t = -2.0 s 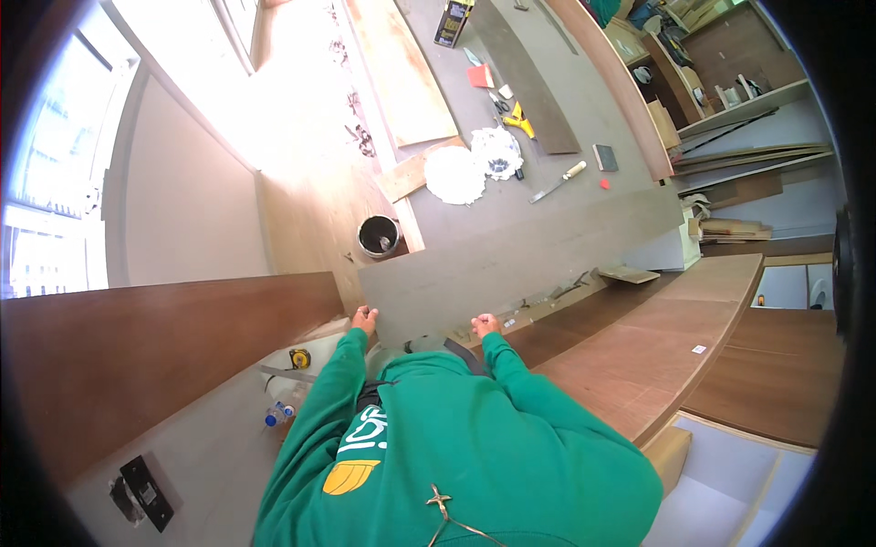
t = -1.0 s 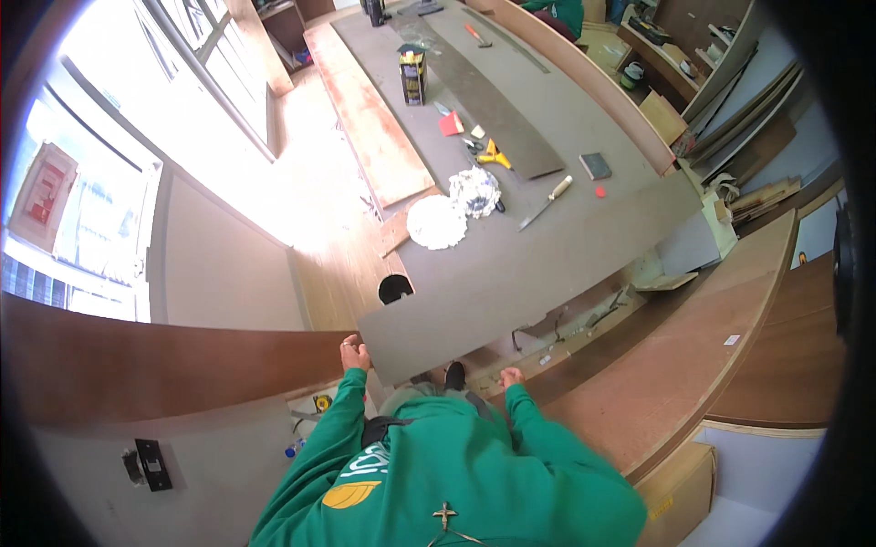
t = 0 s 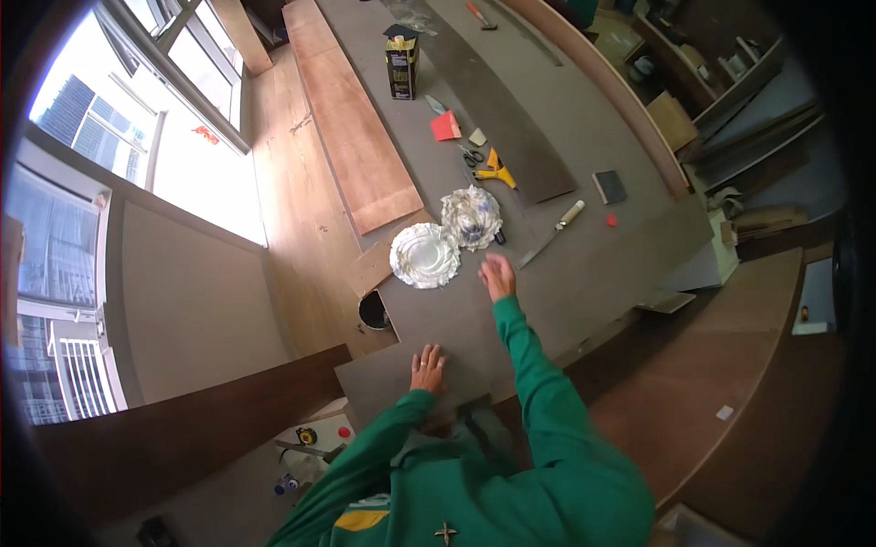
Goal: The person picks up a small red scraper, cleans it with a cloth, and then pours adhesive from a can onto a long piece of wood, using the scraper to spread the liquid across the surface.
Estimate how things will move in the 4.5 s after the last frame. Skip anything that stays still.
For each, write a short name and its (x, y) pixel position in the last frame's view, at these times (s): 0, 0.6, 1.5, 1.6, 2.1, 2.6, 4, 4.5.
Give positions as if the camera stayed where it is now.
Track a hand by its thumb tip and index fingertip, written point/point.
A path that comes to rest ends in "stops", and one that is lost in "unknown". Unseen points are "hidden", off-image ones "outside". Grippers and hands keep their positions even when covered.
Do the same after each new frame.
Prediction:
small red scraper: (445, 127) (445, 127) (458, 198) (464, 242) (482, 304) (445, 371) (468, 359) (460, 343)
left hand: (446, 383)/(445, 357) (445, 389)/(445, 359) (455, 325)/(441, 311) (444, 290)/(437, 285) (478, 320)/(473, 308) (444, 395)/(431, 368) (475, 386)/(460, 363) (462, 369)/(448, 347)
right hand: (483, 265)/(486, 257) (428, 133)/(436, 128) (490, 222)/(475, 216) (501, 264)/(484, 257) (507, 303)/(497, 295) (482, 370)/(466, 364) (522, 335)/(492, 337) (533, 328)/(498, 317)

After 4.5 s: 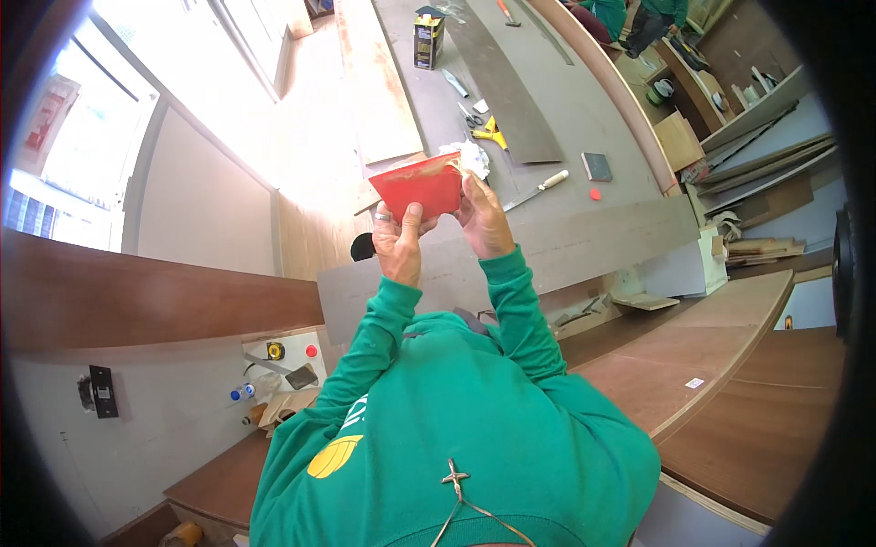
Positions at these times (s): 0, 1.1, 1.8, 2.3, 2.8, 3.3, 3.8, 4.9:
small red scraper: (418, 187) (460, 240) (453, 255) (441, 236) (436, 214) (432, 206) (430, 202) (445, 218)
left hand: (415, 205)/(408, 190) (458, 258)/(452, 239) (449, 270)/(442, 253) (438, 253)/(430, 231) (431, 228)/(426, 210) (423, 219)/(418, 203) (420, 215)/(417, 200) (437, 231)/(434, 219)
right hand: (473, 173)/(449, 169) (498, 217)/(485, 227) (470, 240)/(466, 238) (466, 213)/(456, 216) (486, 190)/(453, 193) (472, 187)/(459, 198) (484, 186)/(464, 186) (513, 201)/(481, 208)

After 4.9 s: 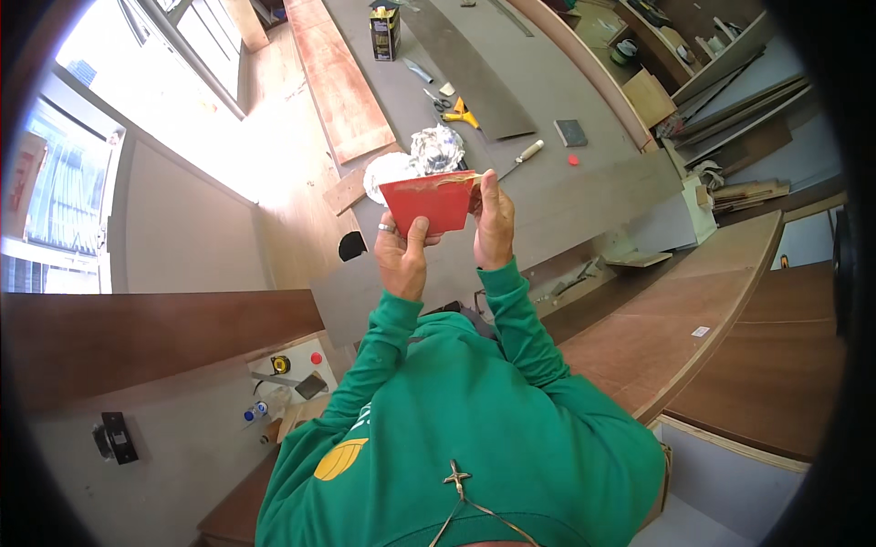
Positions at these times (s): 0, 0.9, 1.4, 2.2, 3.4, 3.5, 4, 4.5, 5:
small red scraper: (428, 202) (439, 212) (429, 208) (437, 209) (471, 239) (462, 241) (466, 250) (443, 225) (426, 207)
left hand: (422, 217)/(417, 205) (433, 228)/(427, 215) (422, 223)/(417, 209) (426, 220)/(423, 208) (460, 247)/(457, 241) (451, 250)/(447, 244) (453, 259)/(450, 249) (430, 233)/(428, 222) (412, 216)/(410, 202)
right hand: (494, 175)/(462, 188) (485, 188)/(478, 200) (474, 194)/(467, 202) (481, 195)/(478, 183) (490, 232)/(469, 201) (480, 233)/(457, 204) (489, 237)/(462, 207) (502, 197)/(488, 177) (512, 187)/(505, 181)

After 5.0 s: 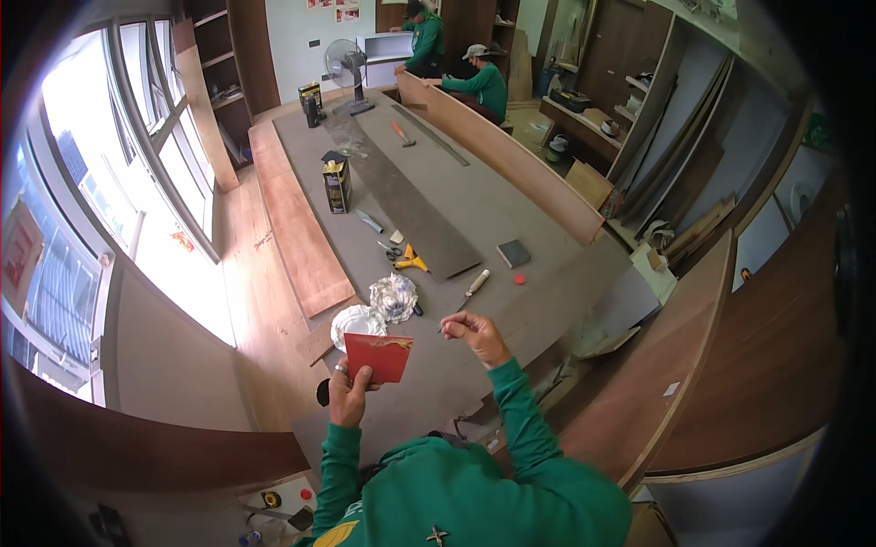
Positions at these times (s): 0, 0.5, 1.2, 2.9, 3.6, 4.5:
small red scraper: (378, 358) (377, 344) (380, 340) (370, 351) (370, 345) (374, 364)
left hand: (367, 368)/(365, 356) (367, 355)/(365, 341) (369, 351)/(368, 340) (361, 361)/(357, 348) (364, 358)/(360, 347) (379, 365)/(386, 375)
right hand: (449, 328)/(444, 323) (408, 341)/(401, 336) (410, 338)/(404, 340) (396, 351)/(392, 345) (403, 339)/(396, 336) (394, 341)/(385, 331)

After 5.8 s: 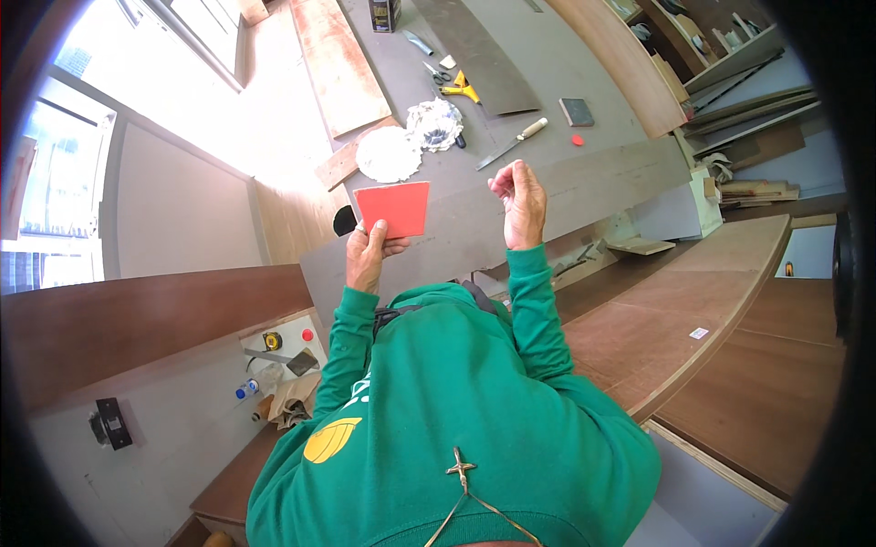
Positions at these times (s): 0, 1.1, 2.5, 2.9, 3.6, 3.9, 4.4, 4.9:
small red scraper: (393, 209) (408, 194) (395, 194) (400, 195) (365, 199) (369, 208) (402, 174) (402, 174)
left hand: (382, 220)/(390, 216) (395, 206)/(404, 199) (380, 207)/(386, 196) (390, 210)/(396, 200) (359, 212)/(363, 205) (363, 216)/(366, 216) (458, 224)/(459, 211) (441, 224)/(444, 221)
right hand: (523, 166)/(504, 172) (440, 181)/(446, 163) (437, 185)/(440, 163) (434, 184)/(441, 168) (497, 172)/(486, 175) (503, 191)/(500, 192) (494, 213)/(484, 205) (452, 216)/(428, 198)

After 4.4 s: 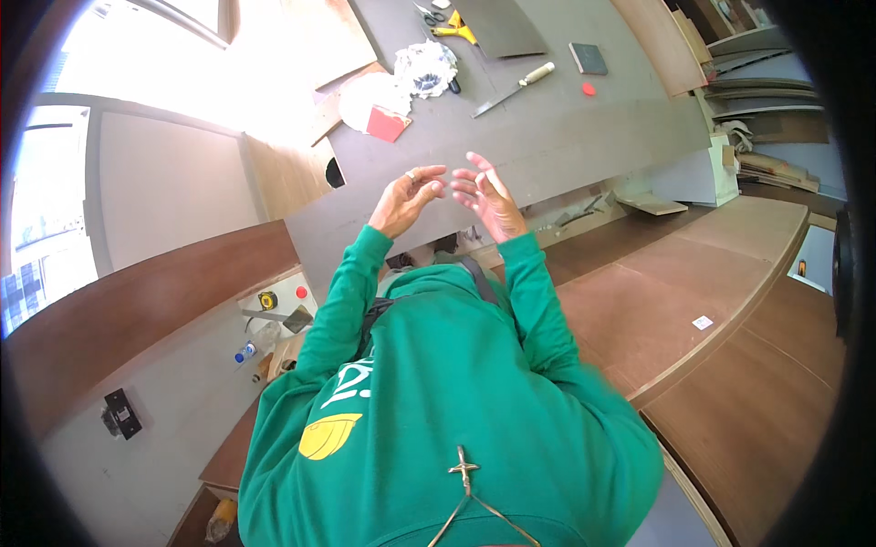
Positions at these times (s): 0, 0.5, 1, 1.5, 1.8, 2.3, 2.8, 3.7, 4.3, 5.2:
left hand: (441, 185)/(444, 168) (420, 187)/(424, 182) (441, 179)/(451, 177) (455, 214)/(456, 218) (399, 197)/(408, 187) (479, 213)/(478, 216) (494, 208)/(492, 204) (453, 251)/(446, 253) (365, 215)/(389, 201) (395, 213)/(405, 207)
right hand: (482, 174)/(473, 160) (432, 178)/(408, 154) (460, 177)/(450, 144) (468, 217)/(452, 176) (512, 185)/(485, 152) (529, 197)/(476, 162) (503, 211)/(462, 161) (468, 250)/(450, 195) (500, 179)/(495, 172) (413, 230)/(406, 213)

